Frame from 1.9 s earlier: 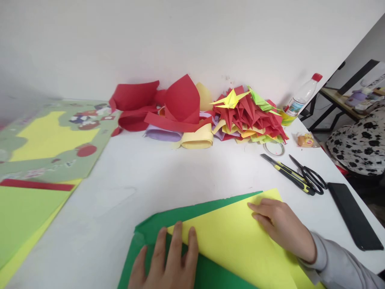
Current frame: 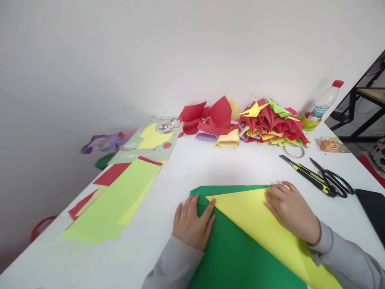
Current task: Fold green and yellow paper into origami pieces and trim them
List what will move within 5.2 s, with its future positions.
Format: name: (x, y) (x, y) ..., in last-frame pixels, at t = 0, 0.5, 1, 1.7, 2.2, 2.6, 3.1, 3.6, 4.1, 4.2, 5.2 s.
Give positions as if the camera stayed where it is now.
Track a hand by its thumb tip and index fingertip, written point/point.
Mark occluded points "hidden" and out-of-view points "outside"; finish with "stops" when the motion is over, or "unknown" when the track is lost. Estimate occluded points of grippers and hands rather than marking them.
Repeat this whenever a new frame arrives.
left hand: (207, 212)/(213, 200) (208, 213)/(214, 200) (218, 222)/(219, 205) (216, 218)/(210, 199) (217, 227)/(220, 210) (216, 225)/(221, 209) (214, 224)/(224, 212) (219, 229)/(229, 217) (224, 236)/(235, 222) (226, 240)/(237, 225) (249, 269)/(260, 245)

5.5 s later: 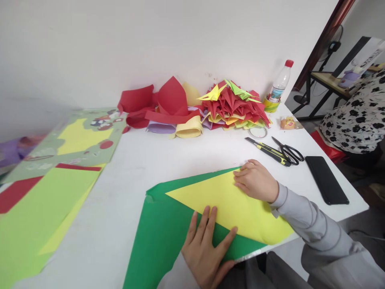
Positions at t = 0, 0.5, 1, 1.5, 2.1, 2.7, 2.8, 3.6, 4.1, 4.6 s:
folded yellow paper sheet: (232, 205) (233, 205) (232, 205) (234, 205) (231, 199) (231, 193) (229, 192) (227, 203) (225, 199) (223, 191)
left hand: (231, 256)/(238, 228) (249, 274)/(248, 233) (264, 288)/(258, 239) (260, 249)/(241, 223) (220, 253)/(223, 220) (205, 186)/(207, 174) (208, 203)/(209, 177) (206, 218)/(215, 216) (198, 210)/(211, 207) (196, 194)/(208, 188)
right hand: (234, 183)/(238, 184) (234, 183)/(237, 184) (235, 183)/(238, 184) (235, 183)/(237, 184) (231, 179)/(230, 178) (229, 164)/(226, 159) (227, 167)/(224, 160) (219, 171)/(214, 170) (218, 177)/(220, 156) (234, 148)/(233, 143)

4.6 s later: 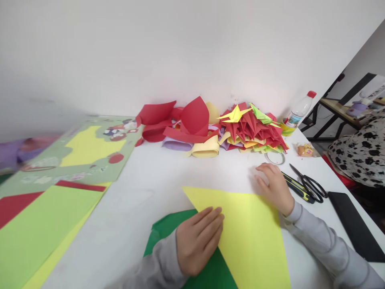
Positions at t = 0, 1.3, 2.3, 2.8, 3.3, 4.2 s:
folded yellow paper sheet: (245, 233) (248, 210) stops
left hand: (215, 234)/(228, 225) (208, 206)/(200, 193) (207, 205)/(195, 191) (207, 205)/(203, 202) (201, 196)/(193, 194) (203, 202)/(203, 208)
right hand: (257, 177)/(254, 170) (243, 197)/(240, 188) stops

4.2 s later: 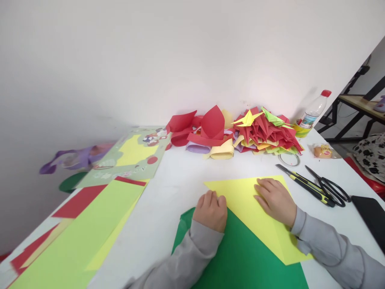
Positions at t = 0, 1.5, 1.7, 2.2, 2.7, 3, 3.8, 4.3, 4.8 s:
left hand: (221, 199)/(220, 204) (279, 280)/outside (282, 283)/outside (239, 233)/(240, 236) (201, 194)/(209, 193) (201, 193)/(208, 193) (211, 197)/(215, 190) (213, 194)/(207, 186) (208, 191)/(200, 184)

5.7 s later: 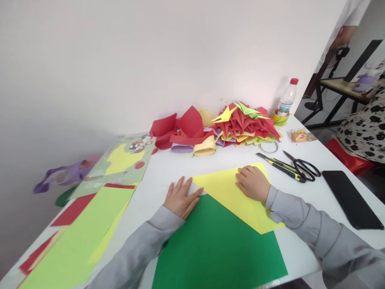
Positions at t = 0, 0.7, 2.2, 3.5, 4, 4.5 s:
folded yellow paper sheet: (242, 193) (241, 192) (245, 210) (232, 200) (227, 190) (228, 186)
left hand: (195, 196)/(201, 190) (243, 237)/(246, 222) (242, 241)/(243, 223) (190, 230)/(205, 218) (200, 204)/(198, 184) (240, 223)/(239, 201)
right hand: (236, 183)/(238, 179) (236, 183)/(238, 179) (236, 202)/(247, 186) (255, 232)/(241, 208) (243, 190)/(250, 199) (246, 188)/(250, 194)

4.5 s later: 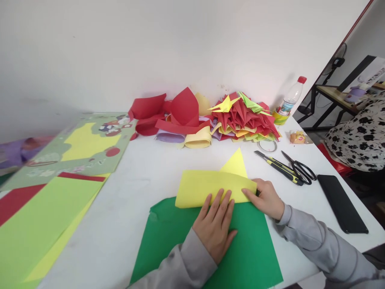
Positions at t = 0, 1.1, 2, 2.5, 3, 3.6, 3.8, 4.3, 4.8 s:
folded yellow paper sheet: (224, 185) (229, 195) (227, 189) (224, 186) (231, 185) (230, 184) (230, 183) stops
left hand: (235, 226)/(235, 202) (192, 224)/(201, 225) (192, 226)/(204, 220) (183, 224)/(197, 220) (237, 261)/(230, 220) (241, 233)/(234, 207) (243, 244)/(234, 209) (239, 243)/(229, 204) (236, 245)/(220, 202)
right hand: (244, 189)/(247, 195) (258, 191)/(251, 180) (230, 202)/(243, 205) (227, 184)/(243, 187) (229, 184)/(242, 188) (228, 180)/(240, 184) (228, 180)/(240, 183) stops

